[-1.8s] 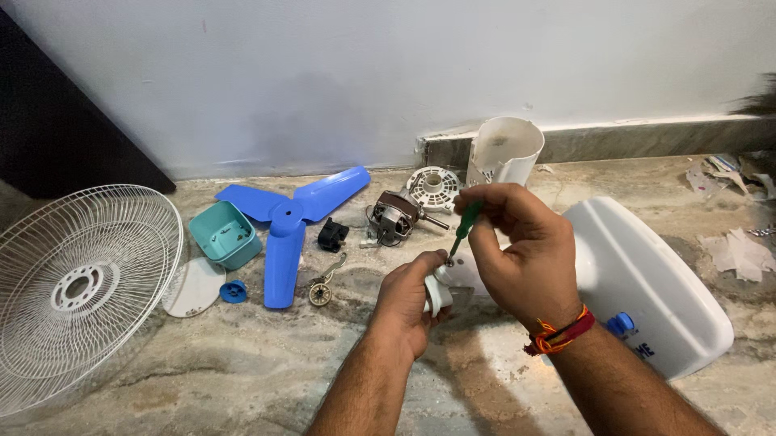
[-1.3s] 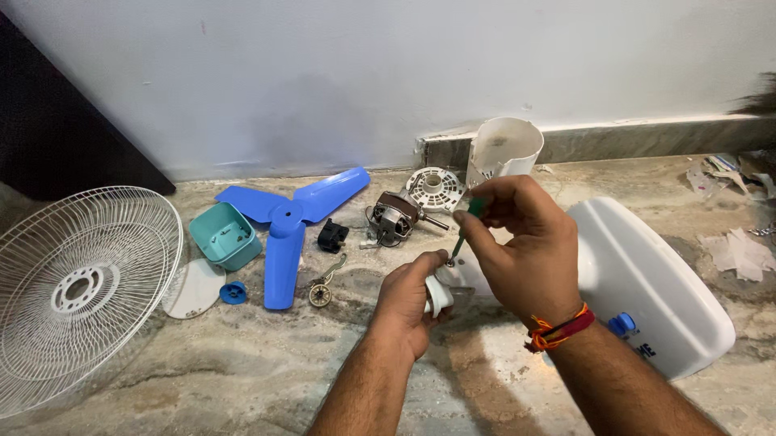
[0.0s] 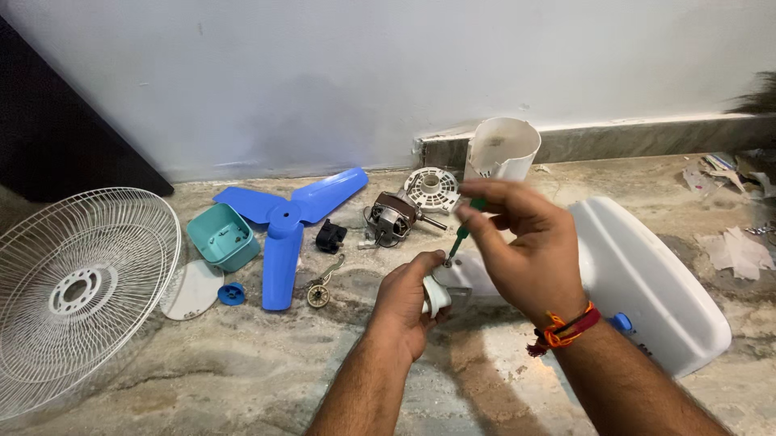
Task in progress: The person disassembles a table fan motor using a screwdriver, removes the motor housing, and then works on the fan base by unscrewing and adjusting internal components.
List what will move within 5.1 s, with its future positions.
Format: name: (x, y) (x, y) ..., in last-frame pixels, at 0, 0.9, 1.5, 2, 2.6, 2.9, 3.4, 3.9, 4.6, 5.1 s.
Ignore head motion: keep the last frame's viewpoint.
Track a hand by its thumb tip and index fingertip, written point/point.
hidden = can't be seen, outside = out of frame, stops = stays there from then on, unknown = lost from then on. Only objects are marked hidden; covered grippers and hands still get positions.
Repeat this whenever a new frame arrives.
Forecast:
green-handled screwdriver: (464, 228) (469, 223) (472, 215) (482, 191) (468, 218) (486, 228) (475, 206) (491, 219) (506, 251) (506, 252)
white fan base with blue buttons: (616, 281) (616, 281) (613, 277) (504, 294) (411, 319) (416, 316) (433, 310) (444, 308) (453, 311) (453, 314)
white ribbed plastic neck bracket: (435, 294) (438, 290) (425, 280) (395, 246) (377, 212) (392, 210) (419, 215) (424, 210) (436, 216) (436, 218)
left hand: (438, 256)/(443, 263) (443, 252)/(446, 265) (432, 240)/(434, 245) (412, 201)/(400, 211) (410, 199)/(380, 184) (440, 215)/(380, 177) (444, 251)/(427, 194) (453, 237)/(423, 167) (471, 248)/(455, 202) (470, 247)/(455, 203)
right hand: (462, 214)/(459, 193) (476, 212)/(466, 168) (471, 205)/(478, 174) (495, 191)/(503, 159) (476, 222)/(469, 216) (495, 230)/(480, 223) (482, 219)/(467, 216) (497, 227)/(482, 250) (512, 254)/(501, 260) (512, 251)/(502, 256)

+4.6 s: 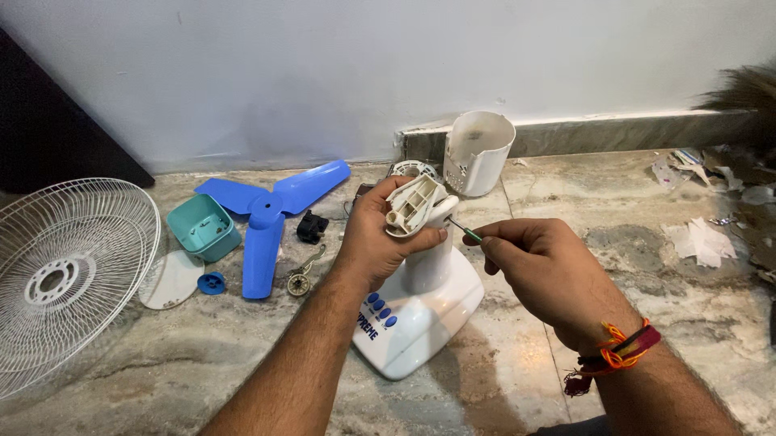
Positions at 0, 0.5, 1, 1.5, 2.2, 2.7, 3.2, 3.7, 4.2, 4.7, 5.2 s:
green-handled screwdriver: (478, 239) (477, 239) (477, 238) (471, 234) (485, 234) (497, 209) (482, 195) (476, 197) (467, 201) (482, 198) (509, 184)
white fan base with blue buttons: (422, 293) (422, 296) (422, 293) (424, 292) (423, 290) (421, 288) (420, 290) (421, 291) (420, 292) (423, 287) (433, 282)
metal pivot bolt: (446, 223) (446, 223) (446, 223) (446, 223) (446, 223) (446, 223) hidden hidden hidden hidden (462, 194)
left hand: (445, 235)/(431, 191) (444, 235)/(431, 193) (445, 231)/(432, 189) (447, 230)/(433, 189) (446, 227)/(428, 185) (438, 223)/(406, 175) (434, 220)/(408, 176) (433, 222)/(410, 178) (435, 219)/(416, 179) (436, 218)/(412, 176) (450, 217)/(421, 177)
right hand: (483, 241)/(474, 247) (483, 237)/(474, 243) (486, 244)/(476, 241) (476, 245)/(468, 252) (484, 245)/(480, 241) (455, 218)/(461, 211) (443, 208)/(448, 203) (447, 213)/(456, 209) (448, 212)/(455, 206) (443, 208)/(451, 203) (476, 197)/(477, 193)

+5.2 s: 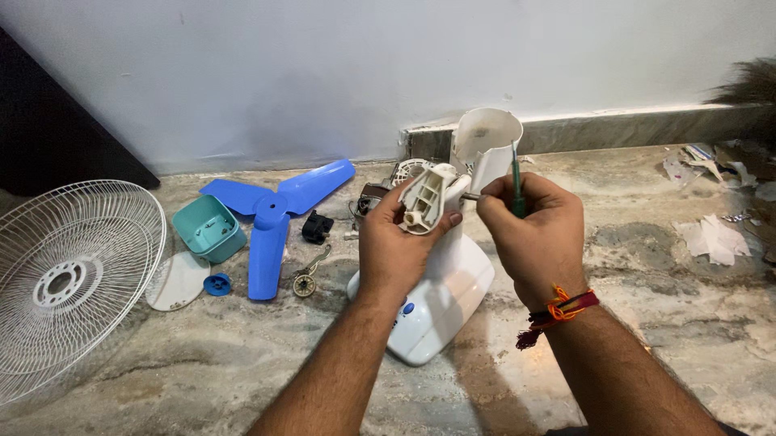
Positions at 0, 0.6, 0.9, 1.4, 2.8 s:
green-handled screwdriver: (517, 185) (523, 182) (518, 175) (524, 170) (445, 244)
white fan base with blue buttons: (441, 283) (452, 281) (454, 283) (462, 262) (503, 237)
white ribbed plastic neck bracket: (424, 201) (425, 204) (425, 206) (415, 181) (378, 249)
left hand: (458, 218)/(428, 178) (455, 213)/(427, 175) (445, 211)/(426, 178) (422, 187)/(415, 173) (372, 228)/(368, 219)
right hand: (483, 198)/(484, 195) (505, 193)/(493, 190) (491, 195)/(481, 166) (503, 187)/(495, 175) (430, 256)/(430, 270)

